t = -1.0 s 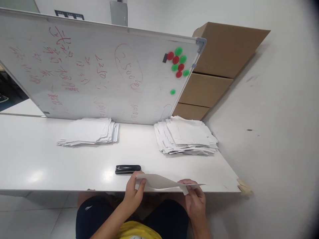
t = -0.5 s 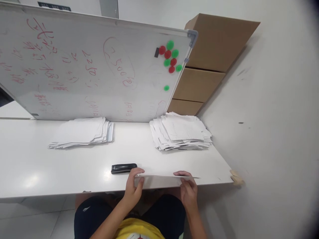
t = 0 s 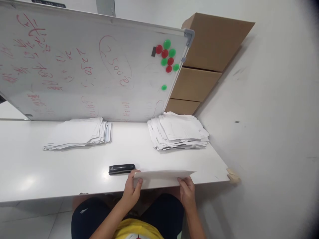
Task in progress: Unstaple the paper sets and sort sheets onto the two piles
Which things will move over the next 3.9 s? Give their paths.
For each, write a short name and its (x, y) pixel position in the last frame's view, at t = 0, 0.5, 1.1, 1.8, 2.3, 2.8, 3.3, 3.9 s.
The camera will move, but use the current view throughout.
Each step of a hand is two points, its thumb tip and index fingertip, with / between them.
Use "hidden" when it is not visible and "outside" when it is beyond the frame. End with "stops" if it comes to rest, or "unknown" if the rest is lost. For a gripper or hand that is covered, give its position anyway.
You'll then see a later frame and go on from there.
white paper set: (162, 178) (162, 177) (162, 178) (162, 178) (161, 177) (158, 178) (152, 181) (154, 178)
left hand: (139, 179)/(141, 175) (139, 179)/(140, 175) (139, 179)/(140, 176) (139, 180)/(141, 177) (135, 181)/(138, 177) (127, 171)/(130, 165) (129, 171)/(132, 162) (136, 178)/(136, 165)
right hand: (179, 178)/(178, 173) (178, 178)/(176, 174) (177, 178)/(176, 175) (177, 178)/(177, 178) (178, 178)/(177, 173) (173, 181)/(171, 177) (168, 182)/(165, 177) (170, 180)/(168, 174)

